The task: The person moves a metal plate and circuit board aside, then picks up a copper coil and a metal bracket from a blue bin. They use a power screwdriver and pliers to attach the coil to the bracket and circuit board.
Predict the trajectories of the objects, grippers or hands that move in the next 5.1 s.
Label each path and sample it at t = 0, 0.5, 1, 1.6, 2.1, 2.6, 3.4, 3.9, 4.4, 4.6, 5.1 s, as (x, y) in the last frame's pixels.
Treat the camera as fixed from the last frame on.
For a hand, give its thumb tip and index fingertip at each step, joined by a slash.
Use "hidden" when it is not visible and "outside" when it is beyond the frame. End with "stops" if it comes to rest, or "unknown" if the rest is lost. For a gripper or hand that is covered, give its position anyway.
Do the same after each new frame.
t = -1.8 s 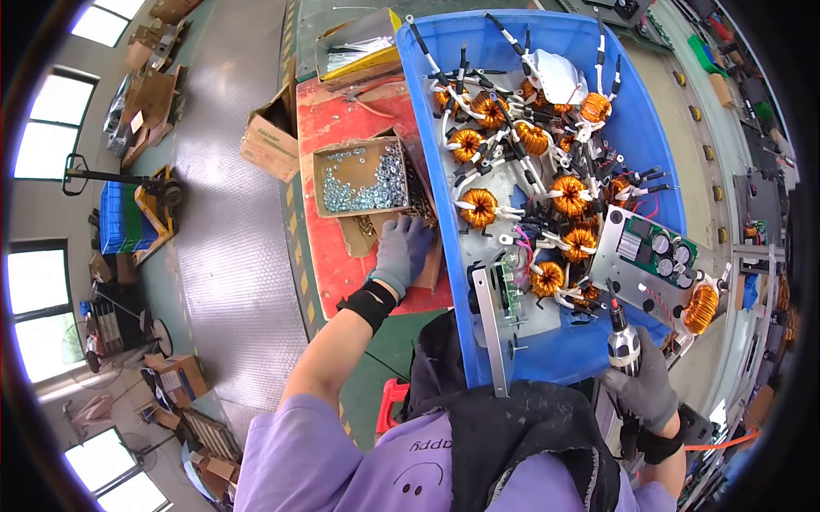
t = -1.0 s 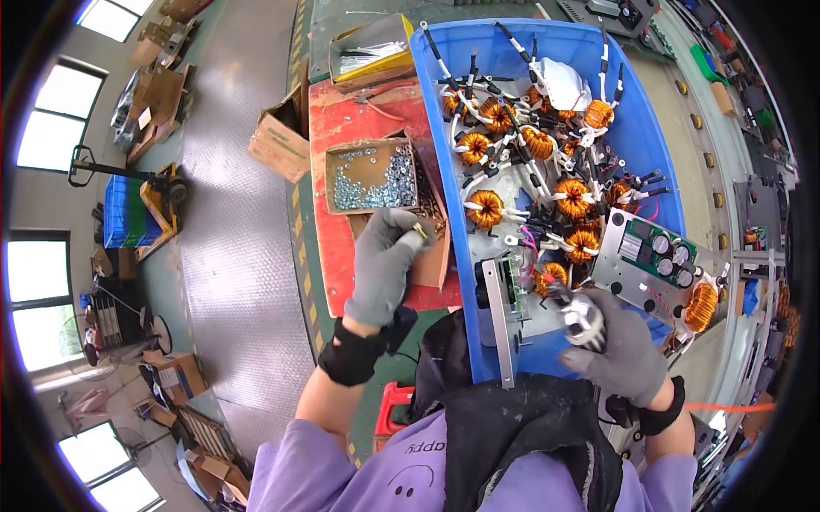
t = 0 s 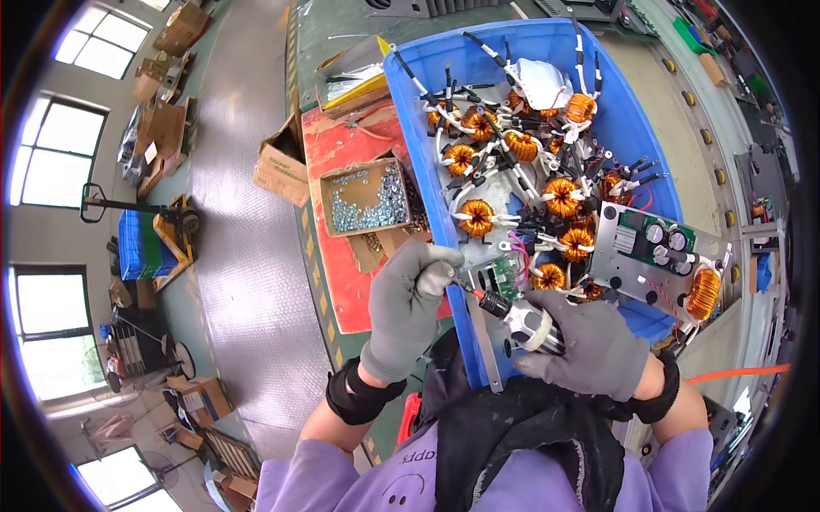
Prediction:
power screwdriver: (530, 325) (617, 288) (640, 288) (607, 283) (608, 281) (602, 284) (582, 324) (572, 320) stops
copper coil with leads: (520, 146) (520, 146) (543, 131) (398, 238) (411, 234) (412, 235) (389, 316) (455, 314) (478, 307) stops
brass screw: (457, 280) (574, 207) hidden hidden hidden hidden hidden hidden hidden hidden hidden
left hand: (445, 261)/(450, 257) (478, 146)/(465, 133) (503, 123)/(496, 141) (362, 339)/(367, 314) (393, 289)/(391, 276) (411, 254)/(396, 227) (378, 313)/(379, 290) (425, 319)/(419, 296) stops
right hand: (523, 365)/(534, 302) (601, 325)/(613, 270) (620, 327)/(631, 273) (587, 321)/(591, 268) (586, 318)/(592, 266) (578, 320)/(589, 265) (596, 369)/(583, 306) (585, 351)/(568, 301) (586, 340)/(568, 295) stops

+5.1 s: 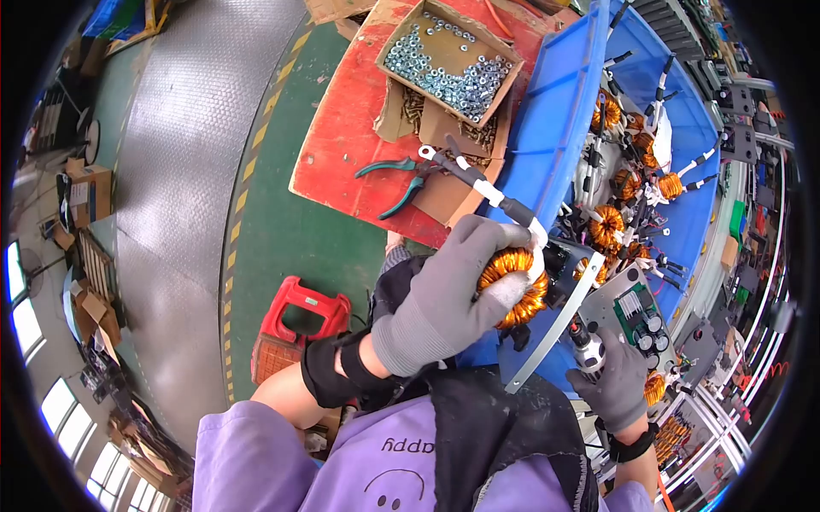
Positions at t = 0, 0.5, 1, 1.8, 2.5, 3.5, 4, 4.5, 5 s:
power screwdriver: (588, 352) (590, 355) (591, 355) (578, 370) (577, 364) stops
copper coil with leads: (512, 287) (500, 301) (511, 299) (491, 337) stops
metal bracket with circuit board: (556, 315) (556, 315) (556, 315) (556, 315) (556, 315) (556, 315) (556, 315) (526, 362) (524, 365)
left hand: (517, 283)/(523, 241) (501, 297)/(507, 258) (513, 298)/(517, 256) (494, 341)/(497, 297) (466, 84)/(459, 79) (457, 95)/(466, 88) (533, 277)/(541, 278) (518, 315)/(523, 298) (511, 320)/(525, 304)
right hand: (576, 376)/(598, 330) (575, 373)/(597, 331) (579, 374)/(599, 330) (569, 387)/(589, 350) (572, 378)/(591, 349) (571, 380)/(591, 345) stops

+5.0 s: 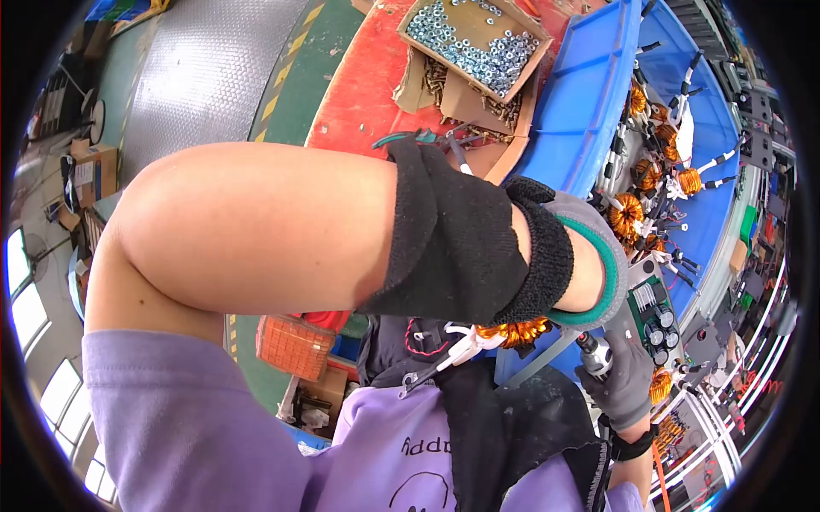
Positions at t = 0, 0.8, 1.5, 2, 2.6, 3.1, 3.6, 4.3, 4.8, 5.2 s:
metal bracket with circuit board: (545, 355) (547, 354) (543, 356) (541, 353) (554, 328) (547, 332) (541, 344) stops
left hand: (536, 307)/(550, 290) (549, 312)/(549, 292) (547, 320)/(555, 300) (541, 310)/(543, 289) (552, 299)/(540, 280) (543, 302)/(540, 282) (547, 313)/(541, 290) (553, 304)/(546, 287) (555, 309)/(543, 295) (546, 313)/(537, 295)

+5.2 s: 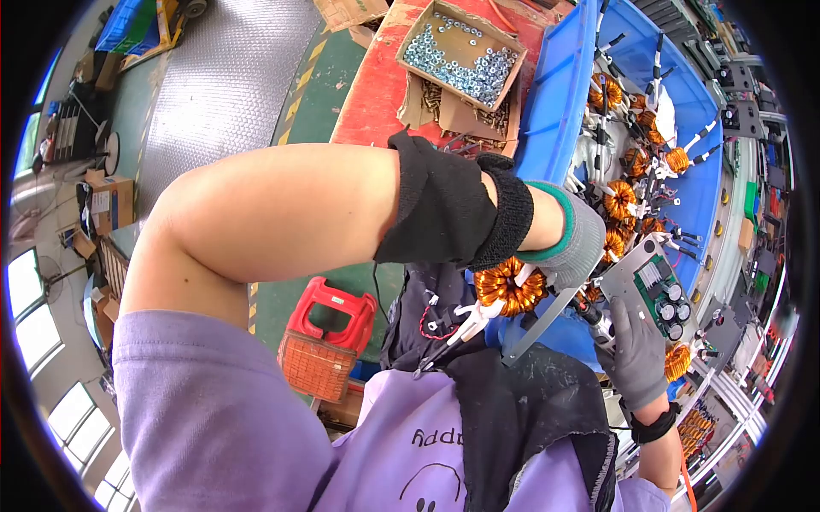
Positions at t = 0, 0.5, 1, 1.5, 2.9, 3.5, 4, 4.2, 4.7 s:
power screwdriver: (602, 329) (601, 331) (602, 328) (601, 329) (602, 330) (599, 323) (634, 345) (657, 364) (608, 340)
metal bracket with circuit board: (543, 317) (545, 319) (547, 318) (545, 320) (548, 312) (542, 282) stops
left hand: (546, 278)/(536, 265) (547, 275)/(545, 260) (547, 287)/(546, 263) (545, 275)/(539, 261) (540, 272)/(530, 260) (436, 113)/(445, 107) (467, 162)/(472, 153) (467, 165)/(473, 162) (578, 218)/(550, 231)
right hand: (607, 341)/(616, 295) (603, 346)/(614, 295) (603, 343)/(615, 299) (601, 344)/(614, 295) (613, 343)/(615, 296) (615, 333)/(614, 296) (618, 349)/(652, 310) (632, 368)/(678, 327) (565, 386)/(626, 289)

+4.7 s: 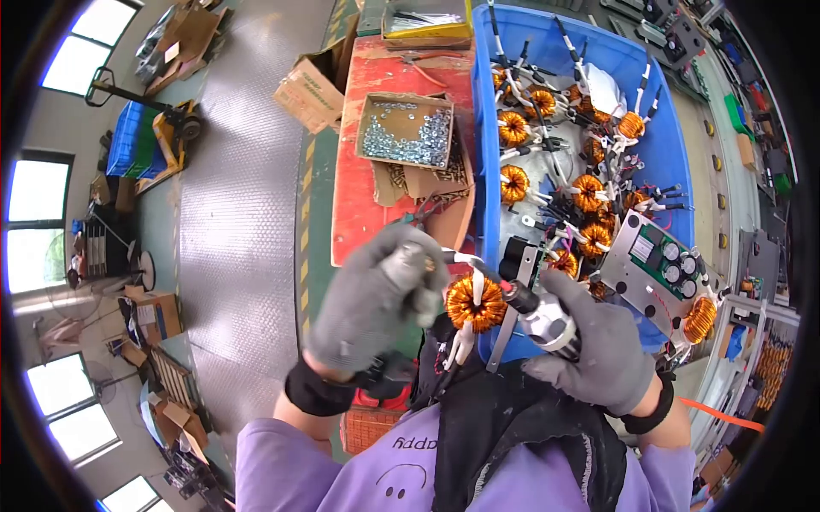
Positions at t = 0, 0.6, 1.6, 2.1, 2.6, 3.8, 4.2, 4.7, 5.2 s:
power screwdriver: (548, 323) (570, 342) (600, 357) (604, 366) (612, 357) (612, 356) (616, 354) (600, 352) (606, 346)
copper coil with leads: (475, 303) (475, 303) (505, 324) hidden hidden (506, 292) stops
brass screw: (428, 264) (510, 291) (553, 322) hidden hidden hidden hidden hidden hidden
brass screw: hidden hidden hidden hidden hidden hidden (364, 178) (557, 301) (571, 299)
left hand: (413, 244)/(438, 255) (508, 272)/(504, 274) (533, 328)/(543, 294) (547, 299)/(561, 268) (508, 300)/(517, 267) (438, 184)/(431, 179) (362, 170)/(367, 160) (554, 272)/(549, 273) (594, 287)/(584, 268)
right hand: (522, 372)/(550, 274) (552, 385)/(576, 294) (613, 387)/(608, 330) (615, 394)/(612, 341) (612, 390)/(619, 332) (600, 388)/(619, 334) (600, 388)/(622, 327) (585, 397)/(607, 318) (597, 386)/(617, 315)

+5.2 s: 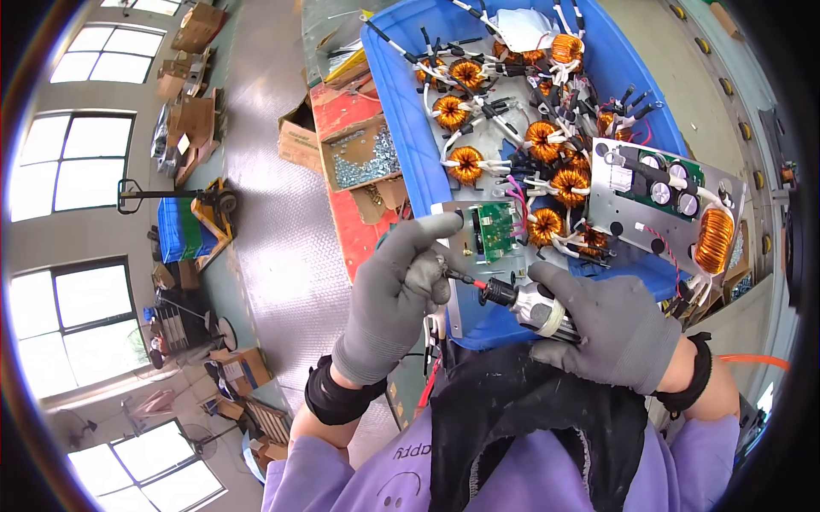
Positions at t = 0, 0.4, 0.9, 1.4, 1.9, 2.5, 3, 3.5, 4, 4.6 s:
power screwdriver: (541, 310) (578, 302) (604, 318) (599, 318) (597, 308) (573, 308) (555, 303) (556, 305) (548, 306) (556, 307)
copper coil with leads: (428, 275) (428, 275) (481, 280) hidden hidden hidden (427, 264) stops
metal bracket with circuit board: (471, 250) (471, 250) (471, 250) (471, 250) (471, 250) (494, 261) (456, 253) stops
green-handled pliers: (392, 227) (392, 227) (392, 227) (392, 227) (392, 227) (392, 227) (388, 220) (384, 214) (364, 172) (361, 168)
brass screw: (447, 270) (479, 242) (530, 278) (531, 287) (528, 287) (502, 294) hidden hidden hidden hidden
left hand: (445, 254)/(453, 236) (442, 269)/(409, 193) (500, 277)/(500, 246) (506, 280)/(513, 236) (505, 281)/(511, 235) (474, 260)/(477, 241) (346, 229)/(329, 210) (380, 234)/(375, 225) (358, 199)/(354, 188) (356, 192)/(351, 182)
right hand: (543, 357)/(546, 271) (569, 360)/(577, 267) (622, 364)/(606, 292) (629, 338)/(611, 296) (630, 309)/(603, 280) (604, 309)/(574, 277) (573, 304)/(544, 261) (571, 322)/(539, 259) (567, 322)/(532, 257) (573, 325)/(542, 259)

